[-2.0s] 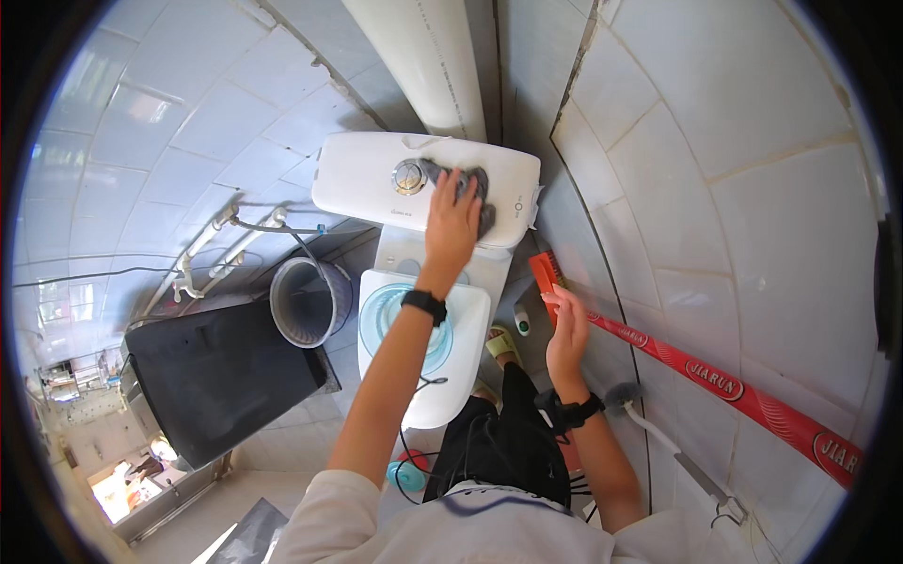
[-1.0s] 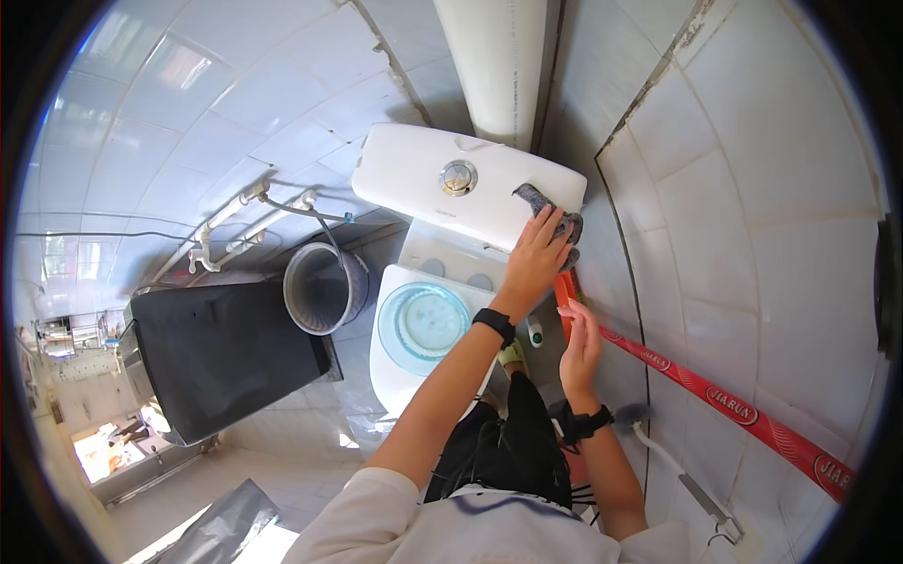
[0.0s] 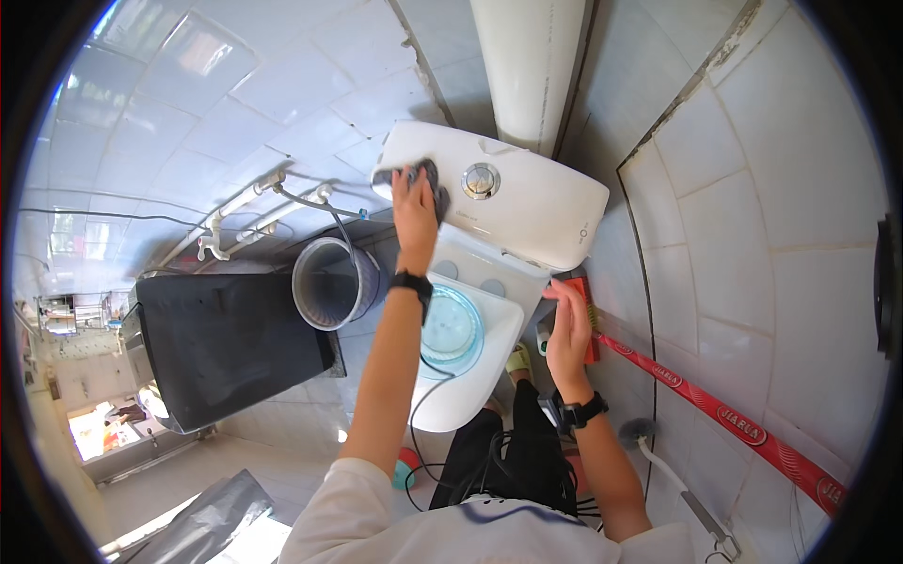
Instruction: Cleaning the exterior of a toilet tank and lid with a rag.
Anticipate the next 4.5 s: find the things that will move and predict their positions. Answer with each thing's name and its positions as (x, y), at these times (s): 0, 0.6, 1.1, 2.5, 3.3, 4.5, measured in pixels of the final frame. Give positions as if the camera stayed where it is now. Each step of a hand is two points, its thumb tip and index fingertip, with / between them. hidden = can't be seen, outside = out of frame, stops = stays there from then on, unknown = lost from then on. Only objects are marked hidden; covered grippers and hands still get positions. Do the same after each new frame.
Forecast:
dark grey rag: (419, 182) (454, 156) (476, 173) (430, 146) (432, 164) (444, 198)
left hand: (426, 179)/(423, 166) (462, 159)/(464, 147) (485, 175)/(485, 160) (439, 146)/(441, 129) (438, 170)/(442, 154) (456, 205)/(455, 185)
right hand: (560, 294)/(554, 282) (556, 206)/(558, 186) (559, 210)/(560, 187) (556, 214)/(558, 188) (563, 216)/(564, 189) (565, 217)/(563, 189)

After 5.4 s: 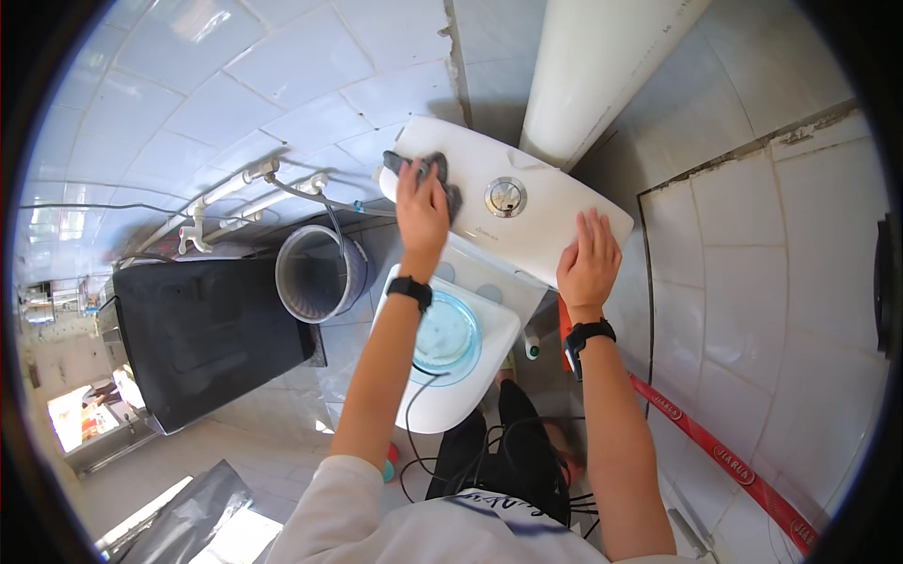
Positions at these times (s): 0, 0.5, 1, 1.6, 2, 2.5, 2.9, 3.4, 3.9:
dark grey rag: (429, 178) (446, 203) (408, 188) (416, 190) (464, 206) (429, 331) (442, 328) (428, 343) (431, 214)
left hand: (439, 181)/(439, 165) (455, 210)/(456, 191) (410, 191)/(414, 172) (421, 196)/(428, 179) (468, 220)/(477, 211) (434, 332)/(427, 322) (453, 352)/(449, 326) (418, 336)/(422, 332) (400, 212)/(418, 193)

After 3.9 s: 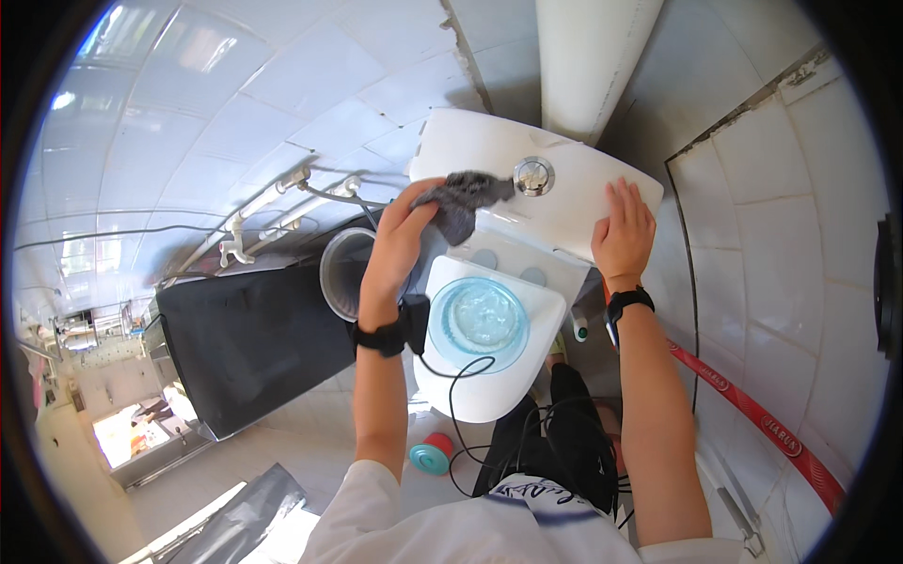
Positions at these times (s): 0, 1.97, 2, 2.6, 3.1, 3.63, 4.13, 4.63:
dark grey rag: (460, 200) (467, 140) (474, 143) (509, 165) (462, 128) (464, 144) (461, 163) (445, 177)
left hand: (430, 202)/(446, 181) (473, 124)/(467, 129) (474, 124)/(468, 129) (507, 140)/(500, 141) (460, 103)/(454, 106) (469, 119)/(461, 122) (464, 141)/(458, 144) (441, 157)/(438, 164)

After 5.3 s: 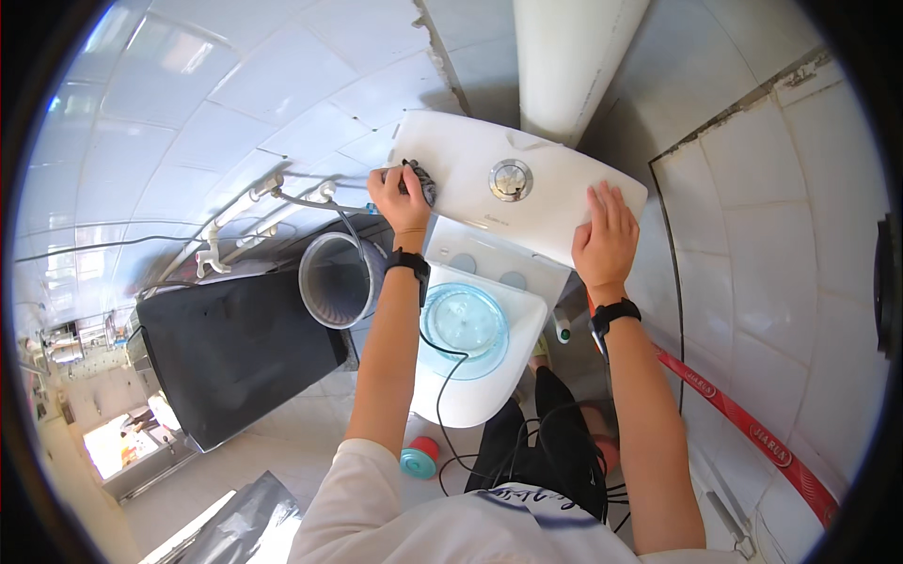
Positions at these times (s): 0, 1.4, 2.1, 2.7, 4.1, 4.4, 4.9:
dark grey rag: (419, 182) (551, 215) (568, 224) (551, 174) (568, 179) (579, 158) (609, 182)
left hand: (422, 169)/(421, 170) (551, 206)/(533, 183) (477, 153)/(465, 127) (479, 153)/(467, 126) unknown
right hand: (596, 215)/(596, 183) (572, 229)/(573, 198) (559, 239)/(566, 210) (551, 191)/(554, 163) (571, 196)/(549, 178) (584, 185)/(566, 159) (608, 204)/(592, 174)

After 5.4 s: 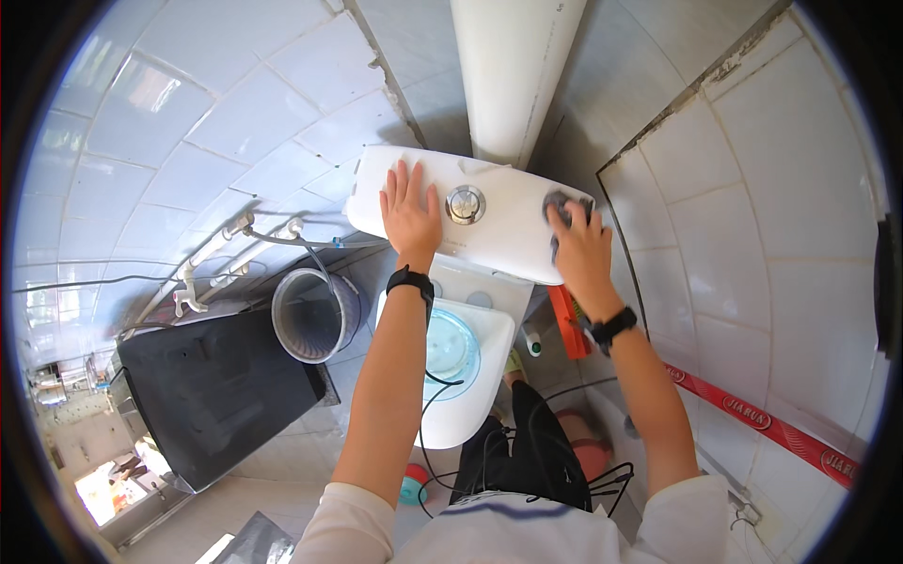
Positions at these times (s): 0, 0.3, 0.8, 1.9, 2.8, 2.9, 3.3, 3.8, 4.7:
dark grey rag: (566, 213) (559, 224) (544, 220) (498, 249) (511, 252) (483, 245) (448, 233) (419, 221) (434, 355)
right hand: (566, 231)/(555, 205) (560, 225)/(557, 195) (537, 219)/(546, 190) (488, 268)/(484, 236) (499, 271)/(492, 241) (474, 258)/(462, 232) (436, 249)/(428, 219) (404, 236)/(396, 205) (433, 358)/(425, 343)

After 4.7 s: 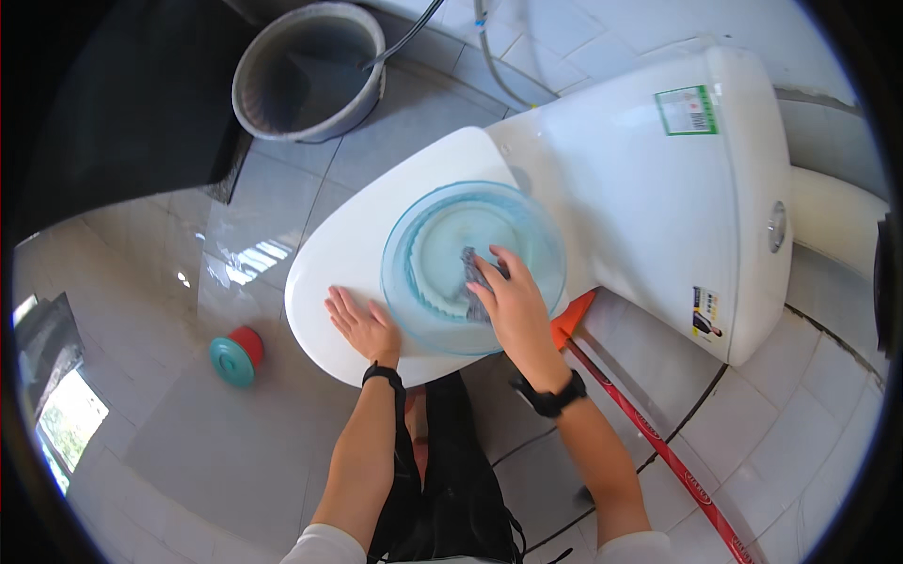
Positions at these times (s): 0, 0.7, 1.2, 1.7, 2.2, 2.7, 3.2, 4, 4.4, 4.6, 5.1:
dark grey rag: (483, 281) (563, 238) (588, 131) (685, 106) (616, 189) (572, 177) (636, 172) (582, 206) (557, 127) (580, 231) (544, 137)
right hand: (476, 283)/(483, 253) (603, 231)/(588, 218) (588, 148)/(590, 122) (671, 128)/(672, 89) (613, 205)/(610, 188) (569, 188)/(568, 166) (633, 196)/(630, 168) (580, 214)/(578, 197) (555, 141)/(555, 127) (576, 245)/(576, 232) (546, 160)/(544, 137)

